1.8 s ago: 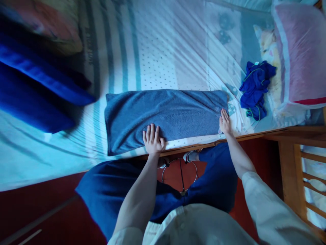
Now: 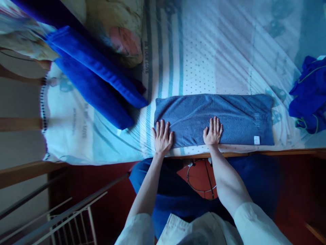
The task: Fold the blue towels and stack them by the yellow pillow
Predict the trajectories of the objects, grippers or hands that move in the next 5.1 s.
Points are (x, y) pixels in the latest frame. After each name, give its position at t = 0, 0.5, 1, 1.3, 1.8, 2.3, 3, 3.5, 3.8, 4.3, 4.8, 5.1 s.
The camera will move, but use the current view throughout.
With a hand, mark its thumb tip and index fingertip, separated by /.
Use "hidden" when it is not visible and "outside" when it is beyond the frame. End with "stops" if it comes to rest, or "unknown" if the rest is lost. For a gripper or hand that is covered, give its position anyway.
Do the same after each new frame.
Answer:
grey-blue towel with white tag: (214, 120) (216, 121) (215, 121) (211, 121) (206, 122) (204, 121) (202, 122) (202, 122) (201, 121) (203, 122) (215, 121) (218, 121)
left hand: (173, 132)/(168, 122) (164, 105)/(164, 100) (171, 109)/(171, 102) (166, 127)/(163, 116) (202, 132)/(202, 122) (202, 132)/(201, 121) (202, 132)/(201, 121) (202, 132)/(201, 121) (202, 131)/(201, 121) (201, 131)/(202, 121) (189, 124)/(194, 119) (160, 97)/(165, 95)
right hand: (207, 128)/(211, 117) (207, 128)/(210, 118) (207, 128)/(210, 117) (207, 128)/(210, 118) (207, 129)/(210, 118) (223, 121)/(222, 112) (271, 93)/(271, 92) (270, 94)/(273, 90) (255, 100)/(259, 94) (213, 123)/(218, 113) (211, 126)/(215, 116) (211, 126)/(215, 116)

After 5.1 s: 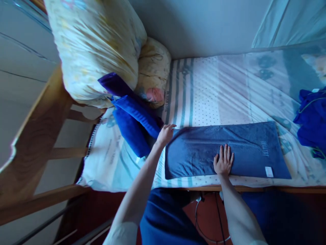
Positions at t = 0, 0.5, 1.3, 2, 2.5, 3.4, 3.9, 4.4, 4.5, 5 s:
grey-blue towel with white tag: (224, 150) (225, 150) (225, 149) (225, 149) (225, 149) (218, 148) (213, 148) (217, 150) stops
left hand: (173, 129)/(177, 128) (170, 126)/(172, 127) (172, 154)/(174, 154) (169, 176)/(167, 177) (170, 178)/(171, 172) (173, 173)/(173, 151) (179, 159)/(176, 137) (209, 137)/(211, 129) (216, 135)/(218, 129) (224, 130)/(222, 127)
right hand: (218, 155)/(221, 145) (217, 155)/(220, 145) (217, 156)/(221, 145) (217, 155)/(220, 145) (217, 155)/(220, 145) (217, 156)/(220, 146) (224, 175)/(221, 170) (224, 176)/(222, 177) stops

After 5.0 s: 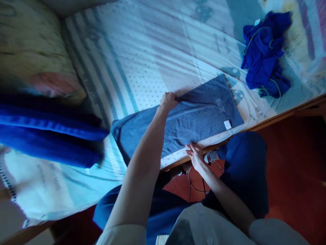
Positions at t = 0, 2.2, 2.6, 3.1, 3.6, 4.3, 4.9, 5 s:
grey-blue towel with white tag: (179, 122) hidden outside (188, 220) (118, 137) (178, 131) (180, 137) (180, 135)

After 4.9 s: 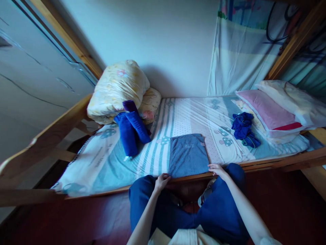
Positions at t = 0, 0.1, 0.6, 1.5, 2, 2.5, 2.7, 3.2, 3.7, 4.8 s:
left hand: (169, 176)/(168, 175) (170, 174)/(169, 173) (172, 157)/(169, 156) (170, 139)/(170, 139) (168, 137)/(168, 137) (171, 139)/(170, 139) (170, 136)/(169, 136) (173, 134)/(173, 132) (181, 139)/(178, 134) (171, 174)/(169, 166)
right hand: (208, 169)/(207, 166) (206, 167)/(206, 164) (204, 152)/(203, 149) (200, 135)/(201, 135) (199, 133)/(198, 132) (197, 135)/(198, 134) (198, 133)/(199, 132) (196, 131)/(195, 129) (190, 137)/(193, 132) (202, 162)/(203, 156)

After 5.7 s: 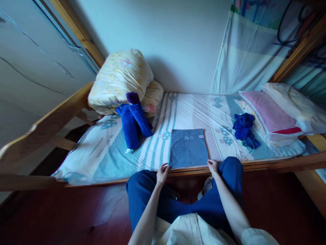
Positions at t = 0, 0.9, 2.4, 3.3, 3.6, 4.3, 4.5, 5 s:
left hand: (169, 166)/(168, 164) (168, 168)/(171, 164) (167, 162)/(167, 165) (165, 163)/(165, 162) (175, 168)/(176, 160) (172, 167)/(177, 161) (171, 171)/(177, 165) (169, 164)/(169, 161)
right hand: (207, 161)/(206, 160) (208, 163)/(205, 161) (205, 158)/(206, 162) (207, 157)/(207, 156) (199, 164)/(197, 158) (205, 163)/(199, 159) (206, 165)/(199, 162) (204, 158)/(203, 155)

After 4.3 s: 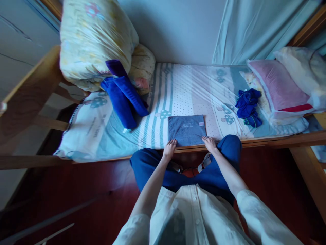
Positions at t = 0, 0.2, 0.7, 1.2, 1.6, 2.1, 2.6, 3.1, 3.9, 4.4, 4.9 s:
grey-blue towel with white tag: (187, 131) (187, 132) (186, 130) (186, 132) (186, 132) (186, 133) (186, 132) (186, 132) (186, 133) (186, 134) (186, 137)
left hand: (173, 145)/(178, 139) (172, 148)/(177, 143) (169, 142)/(170, 140) (167, 140)/(167, 143) (167, 141)/(168, 144) (168, 141)/(167, 141) (174, 145)/(175, 136) (172, 143)/(177, 136) (169, 142)/(169, 139) (167, 138)/(167, 140) (168, 143)/(167, 144)
right hand: (206, 142)/(199, 137) (206, 143)/(200, 140) (204, 137)/(204, 134) (203, 135)/(206, 139) (203, 135)/(205, 139) (203, 136)/(204, 137) (199, 141)/(196, 134) (202, 138)/(197, 135) (203, 137)/(202, 135) (204, 132)/(207, 136) (202, 134)/(205, 138)

